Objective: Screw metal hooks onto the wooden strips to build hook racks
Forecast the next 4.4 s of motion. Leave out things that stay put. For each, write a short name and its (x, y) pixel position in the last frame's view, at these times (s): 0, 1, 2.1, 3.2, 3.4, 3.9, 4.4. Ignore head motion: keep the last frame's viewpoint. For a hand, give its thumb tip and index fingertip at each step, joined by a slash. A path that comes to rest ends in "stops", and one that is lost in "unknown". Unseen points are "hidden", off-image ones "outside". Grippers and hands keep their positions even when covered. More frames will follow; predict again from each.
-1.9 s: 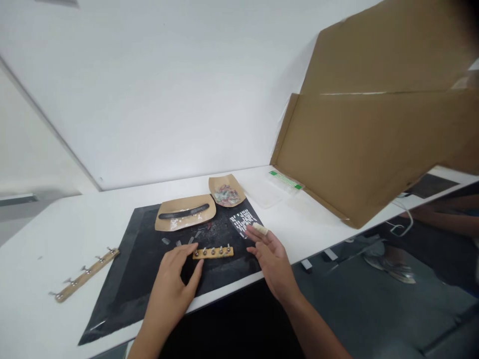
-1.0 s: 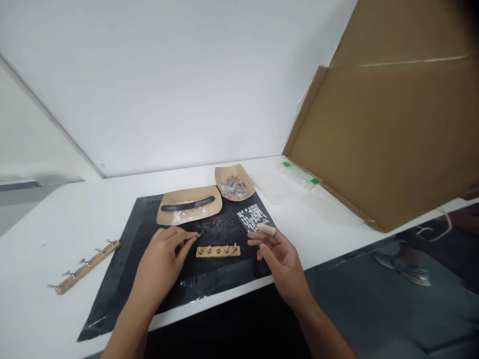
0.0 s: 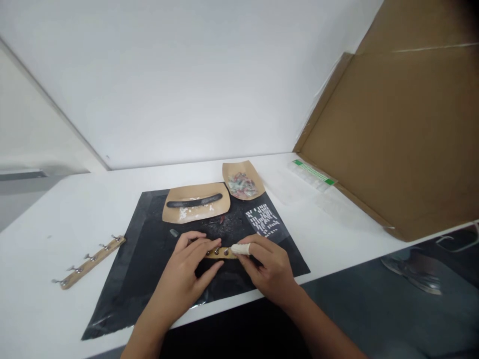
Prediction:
wooden strip with metal pegs: (222, 253) (224, 259) (230, 255) (226, 250) (226, 250) (256, 230) (259, 238)
wooden strip with metal pegs: (94, 262) (94, 262) (94, 262) (94, 262) (92, 263) (119, 250) (207, 252)
clear nail tip: (224, 253) (230, 255) hidden (227, 250) (227, 250) (256, 228) (263, 241)
left hand: (217, 260)/(222, 242) (225, 255)/(230, 244) (224, 255)/(229, 251) unknown
right hand: (240, 252)/(234, 253) (238, 258)/(238, 268) (236, 258)/(235, 247) (244, 234)/(234, 235) (248, 271)/(229, 231) (266, 231)/(262, 223) (272, 234)/(264, 221)

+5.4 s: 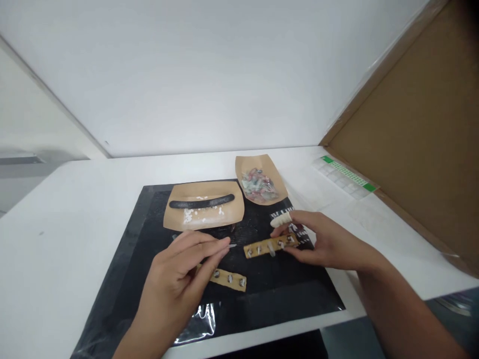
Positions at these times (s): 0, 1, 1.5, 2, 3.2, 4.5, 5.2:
wooden strip with metal pegs: (220, 276) (221, 283) (221, 282) (226, 281) (241, 286) (244, 282) (243, 282)
left hand: (222, 249)/(236, 243) (226, 290)/(229, 267) (239, 289)/(243, 269) (239, 279)/(247, 268) (248, 279)/(255, 265) (247, 280)/(255, 273) (245, 282)/(255, 270)
right hand: (287, 247)/(276, 234) (267, 280)/(262, 281) (251, 291)/(257, 287) (251, 280)/(258, 283) (275, 279)/(269, 289) (261, 287)/(261, 273) (261, 288)/(258, 275)

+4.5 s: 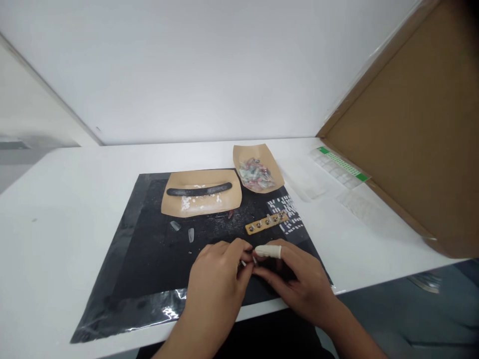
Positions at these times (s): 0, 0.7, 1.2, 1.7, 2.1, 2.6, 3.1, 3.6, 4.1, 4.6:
wooden strip with metal pegs: (241, 263) (241, 263) (238, 262) (229, 267) stops
left hand: (244, 261)/(252, 255) (242, 263)/(252, 252) (248, 265)/(253, 253) (201, 247)/(204, 245) (162, 236)/(169, 219) (165, 240)/(168, 228) (164, 246)/(166, 218) (187, 267)/(197, 252) (211, 275)/(215, 265) (201, 276)/(208, 269)
right hand: (258, 267)/(257, 254) (257, 268)/(255, 256) (269, 253)/(258, 245) (292, 242)/(278, 231) (287, 246)/(279, 229) (334, 224)/(317, 221) (341, 227)/(312, 217) (334, 243)/(305, 234) (251, 266)/(259, 262) (251, 266)/(260, 261)

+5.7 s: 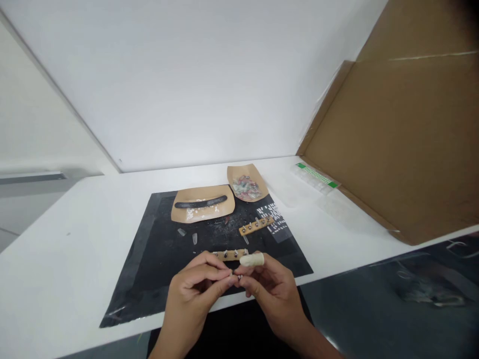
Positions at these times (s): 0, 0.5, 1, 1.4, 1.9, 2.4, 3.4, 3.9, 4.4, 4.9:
small metal peg: (237, 276) (236, 282) (237, 284) (237, 279) (235, 272) (238, 269) (236, 276) (237, 271) (238, 273) (206, 256)
left hand: (234, 275)/(234, 282) (234, 281)/(236, 286) (235, 289)/(237, 293) (232, 287)/(240, 290) (233, 278)/(238, 284) (228, 274)/(231, 273) (232, 274)/(237, 288) (233, 274)/(237, 274) (229, 280)/(241, 274) (202, 264)/(204, 263)
right hand: (237, 273)/(236, 270) (241, 277)/(235, 268) (238, 276)/(234, 269) (236, 270)/(235, 266) (236, 267)/(232, 264) (239, 262)/(235, 260) (237, 265)/(236, 264) (238, 261)/(235, 260) (237, 265)/(234, 258) (248, 255)/(253, 258)

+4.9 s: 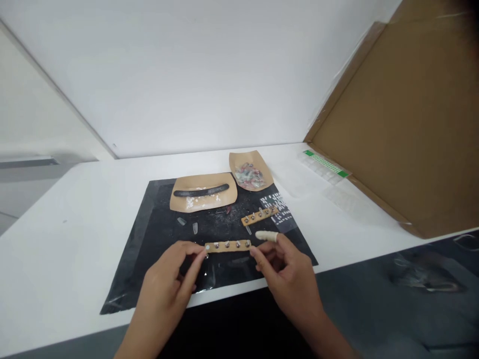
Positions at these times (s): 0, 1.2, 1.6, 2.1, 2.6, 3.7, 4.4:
wooden strip with metal pegs: (228, 246) (285, 222) (239, 204) (85, 223) (55, 216) hidden hidden
left hand: (203, 257)/(205, 254) (199, 248)/(206, 246) (203, 251)/(214, 235) (209, 254)/(211, 262) (195, 247)/(208, 237) (208, 188)/(216, 179) (211, 194)/(216, 164)
right hand: (251, 248)/(257, 250) (305, 229)/(308, 213) (263, 208)/(266, 198) (103, 222)/(110, 210) (115, 192)/(113, 189) (266, 171)/(264, 177) (253, 182)/(253, 182)

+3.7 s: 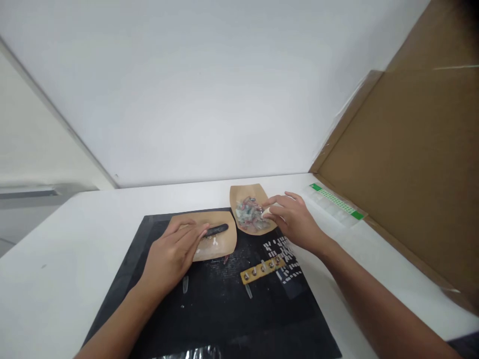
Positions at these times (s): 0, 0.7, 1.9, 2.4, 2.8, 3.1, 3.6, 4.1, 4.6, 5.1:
left hand: (202, 236)/(212, 225) (204, 245)/(211, 215) (209, 252)/(220, 238) (208, 248)/(218, 237) (196, 250)/(222, 231) (219, 260)/(227, 257) (198, 255)/(228, 234) (206, 255)/(226, 233) (209, 258)/(226, 239) (209, 260)/(227, 246)
right hand: (268, 213)/(266, 220) (255, 223)/(255, 223) (258, 207)/(267, 213) (262, 205)/(270, 209) (267, 201)/(272, 211) (267, 203)/(262, 211) (261, 214)/(266, 215) (257, 219)/(256, 217) (257, 212)/(259, 214) (256, 210)/(265, 213)

